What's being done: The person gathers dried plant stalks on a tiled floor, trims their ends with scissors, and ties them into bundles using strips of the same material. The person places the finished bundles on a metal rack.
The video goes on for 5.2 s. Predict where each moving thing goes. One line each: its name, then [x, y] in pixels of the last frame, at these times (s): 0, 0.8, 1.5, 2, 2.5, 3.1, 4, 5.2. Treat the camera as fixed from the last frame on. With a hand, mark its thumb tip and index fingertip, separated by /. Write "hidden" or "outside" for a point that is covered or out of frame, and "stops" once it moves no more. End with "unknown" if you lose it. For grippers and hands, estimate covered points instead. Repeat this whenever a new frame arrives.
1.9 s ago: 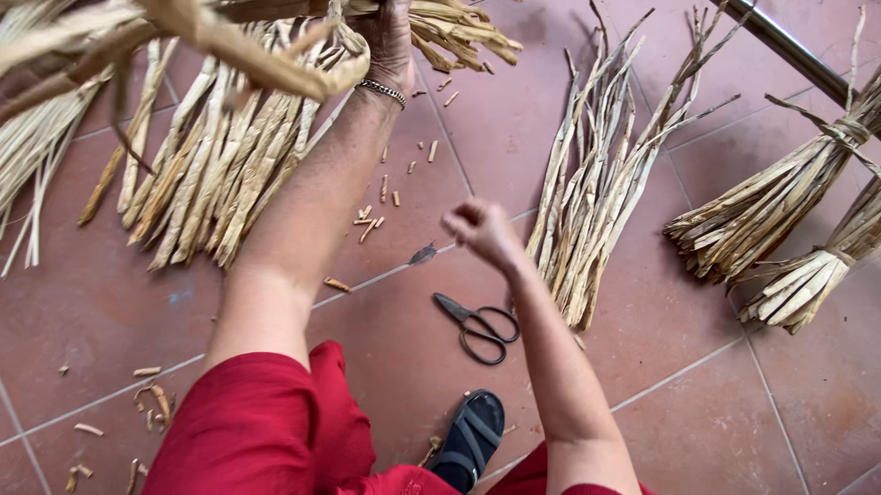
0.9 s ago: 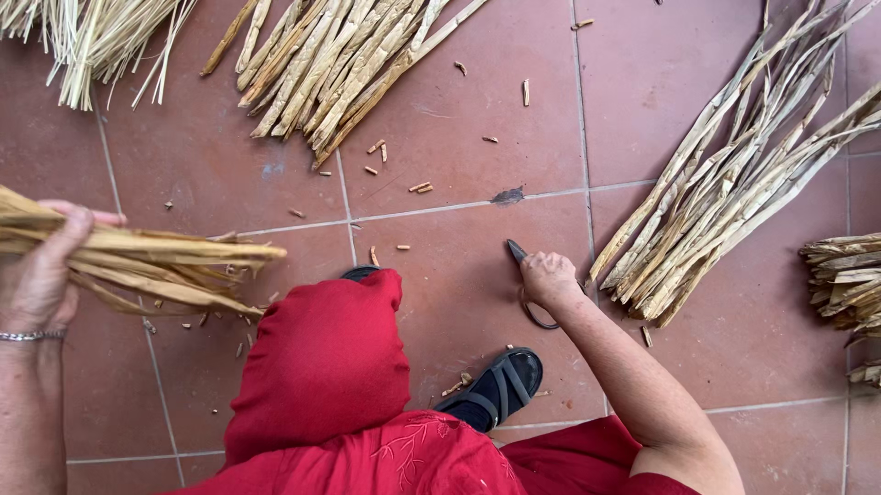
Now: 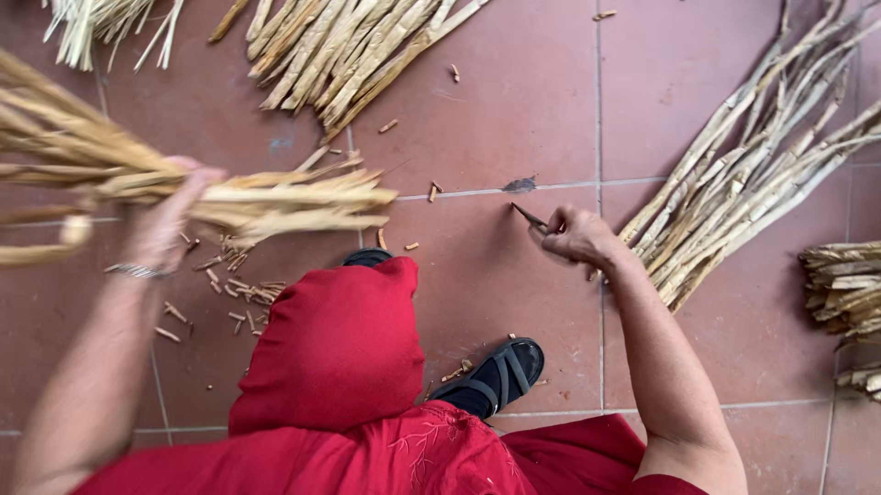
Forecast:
black metal scissors: [541, 227] [568, 105] [510, 93] [549, 116] [554, 120] [543, 129] [544, 140] [540, 143]
bundle of tan dried stalks: [145, 179] [177, 125] outside [335, 28] [325, 22] [330, 19] [331, 7] outside
left hand: [212, 167]/[206, 169] [255, 113]/[251, 115] [320, 35]/[310, 20] [344, 82]/[327, 75] [333, 85]/[318, 75] [323, 83]/[312, 64] [315, 70]/[308, 47] [339, 16]/outside
right hand: [544, 244]/[557, 236] [556, 109]/[559, 98] [541, 95]/[517, 45] [551, 107]/[549, 81] [545, 111]/[545, 94] [534, 115]/[537, 102] [532, 122]/[531, 120] [542, 122]/[522, 123]

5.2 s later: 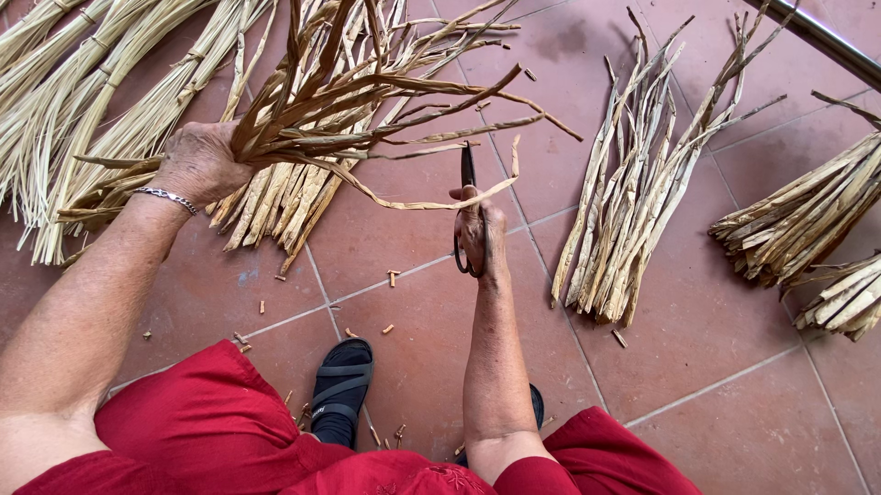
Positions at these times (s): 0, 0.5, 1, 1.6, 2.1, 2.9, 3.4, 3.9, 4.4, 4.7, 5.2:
black metal scissors: [469, 206] [469, 205] [491, 197] [491, 200] [489, 199] [494, 198] [505, 197] [501, 186] stops
bundle of tan dried stalks: [262, 138] [263, 138] [253, 136] [255, 136] [248, 136] [245, 135] [249, 138] [259, 142] [263, 145] [261, 146] [271, 158]
left hand: [279, 159]/[256, 148] [278, 166]/[271, 137] [264, 161]/[251, 137] [263, 163]/[259, 128] [256, 162]/[247, 134] [229, 153]/[231, 138] [232, 149]/[232, 138] [237, 147]/[239, 149] [245, 133]/[242, 145] [242, 145]/[239, 148] [249, 155]/[245, 153]
right hand: [466, 190]/[454, 195] [471, 185]/[452, 195] [484, 186]/[480, 167] [484, 187]/[476, 183] [483, 187]/[477, 172] [474, 186]/[498, 161] [495, 184]/[494, 179] [476, 182]/[518, 153] [492, 173]/[499, 174] [514, 171]/[487, 172] [510, 168]/[483, 174]

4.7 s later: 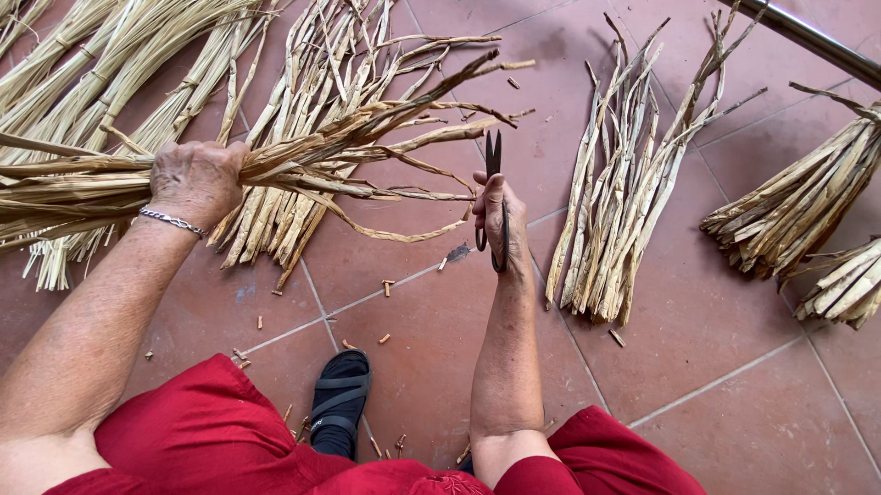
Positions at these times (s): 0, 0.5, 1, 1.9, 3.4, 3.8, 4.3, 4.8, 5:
black metal scissors: [493, 195] [492, 193] [490, 194] [486, 198] [506, 209] [504, 207] stops
bundle of tan dried stalks: [255, 165] [264, 176] [263, 177] [254, 192] [231, 185] [227, 182] stops
left hand: [236, 165]/[233, 167] [243, 174]/[239, 172] [242, 181]/[241, 175] [225, 204]/[260, 188] [187, 202]/[211, 189] [194, 188]/[200, 182] [195, 188]/[195, 183] [196, 189]/[191, 181] [188, 189]/[188, 179]
right hand: [500, 176]/[476, 178] [496, 173]/[473, 181] [489, 176]/[474, 179] [486, 180]/[471, 182] [502, 187]/[496, 198] [499, 186]/[489, 201] stops

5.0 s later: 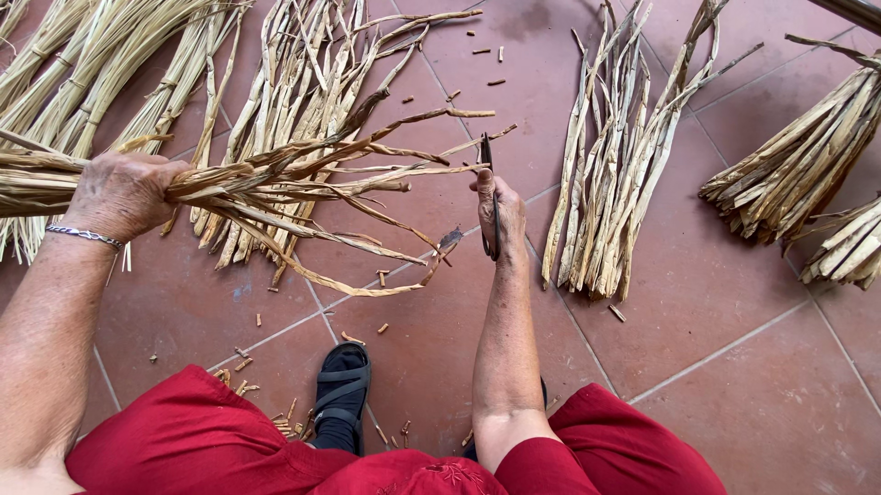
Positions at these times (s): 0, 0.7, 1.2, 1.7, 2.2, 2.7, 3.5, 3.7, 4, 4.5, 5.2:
black metal scissors: [489, 193] [465, 180] [464, 183] [514, 184] [457, 221] [442, 191] [440, 191] [459, 188] [475, 180] [440, 183] [479, 169]
bundle of tan dried stalks: [209, 184] [211, 180] [217, 172] [222, 156] [256, 154] [265, 162] [267, 161] [263, 156] [268, 164] [282, 181] [283, 189]
left hand: [176, 193]/[175, 183] [193, 180]/[196, 181] [200, 161]/[190, 175] [240, 190]/[221, 183] [277, 195]/[254, 185] [287, 201]/[259, 182] [288, 182]/[255, 171] [292, 200]/[266, 184] [288, 198]/[273, 207] [300, 211]/[289, 231] [290, 224]/[284, 247]
right hand: [484, 171]/[477, 185] [451, 173]/[462, 148] [449, 168]/[453, 178] [533, 160]/[494, 169] [425, 209]/[433, 208] [430, 176]/[418, 170] [431, 169]/[416, 175] [477, 180]/[438, 156] [461, 160]/[468, 143] [413, 179]/[437, 143] [485, 156]/[458, 141]

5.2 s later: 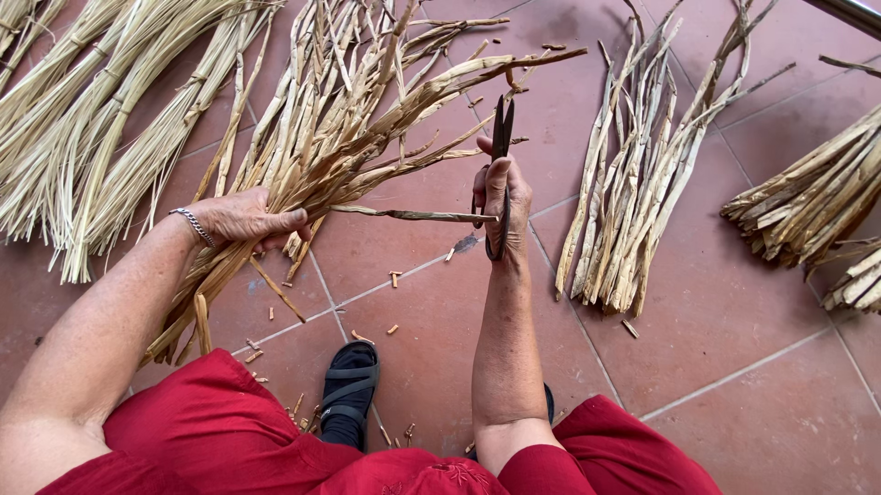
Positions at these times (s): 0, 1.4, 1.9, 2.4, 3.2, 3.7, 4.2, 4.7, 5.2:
black metal scissors: [498, 176] [509, 213] [436, 243] [413, 281] [423, 278] stops
bundle of tan dried stalks: [303, 186] [176, 120] hidden hidden [531, 169] [553, 202] [547, 197] [561, 187] [609, 126]
bundle of pale dried stalks: [644, 176] [644, 176] [644, 176] [644, 176] [644, 176] [644, 176] [644, 176] [617, 178] [670, 127]
left hand: [308, 221]/[300, 242] [102, 25]/[121, 58] unknown
right hand: [506, 163]/[479, 147] [504, 184]/[503, 189] [432, 245]/[440, 223] [406, 249]/[422, 243] [503, 213]/[522, 186] [574, 214]/[586, 217] [668, 176]/[689, 187] [581, 171]/[568, 183] [624, 157]/[607, 149]

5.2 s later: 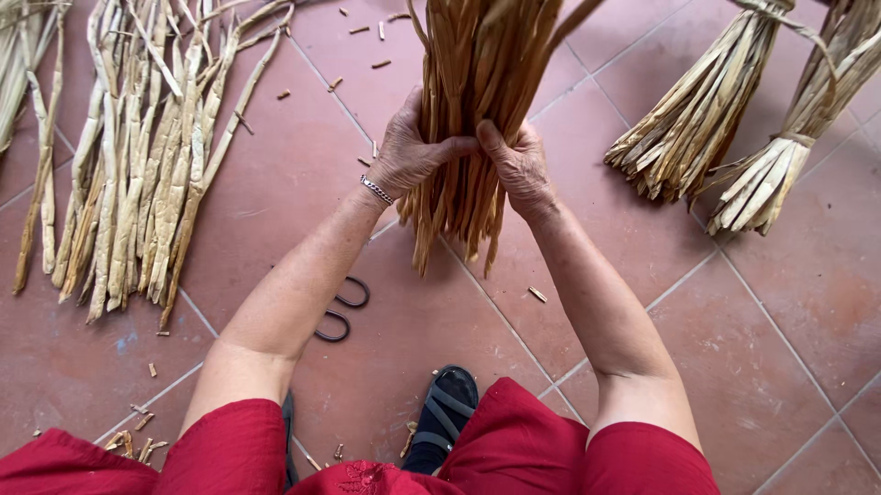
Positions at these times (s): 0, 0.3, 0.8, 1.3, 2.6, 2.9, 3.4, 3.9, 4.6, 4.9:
bundle of tan dried stalks: [468, 96] [479, 95] [493, 77] [524, 58] [538, 131] [521, 117] [520, 118] [545, 115] [554, 109] [552, 118]
bundle of pale dried stalks: [496, 99] [505, 108] [522, 86] [538, 65] [507, 133] [491, 118] [490, 119] [512, 119] [520, 111] [517, 121]
single dried stalk: hidden hidden hidden hidden [211, 169] [211, 169] [215, 174] [213, 165] [238, 170] [206, 164]
left hand: [477, 143]/[458, 91] [484, 153]/[453, 73] [480, 162]/[490, 80] [532, 152]/[526, 42] [254, 168]/[197, 151] [239, 223]/[237, 205] [221, 207]/[216, 192] [226, 187]/[227, 188] [246, 201]/[232, 190] [209, 172]/[222, 153]
right hand: [489, 128]/[476, 120] [495, 139]/[495, 105] [494, 148]/[498, 93] [470, 125]/[483, 94] [553, 81]/[565, 68] [560, 53]/[573, 30] [556, 51]/[568, 32] [535, 76]/[552, 40] [535, 87]/[552, 48] [529, 92]/[541, 64]

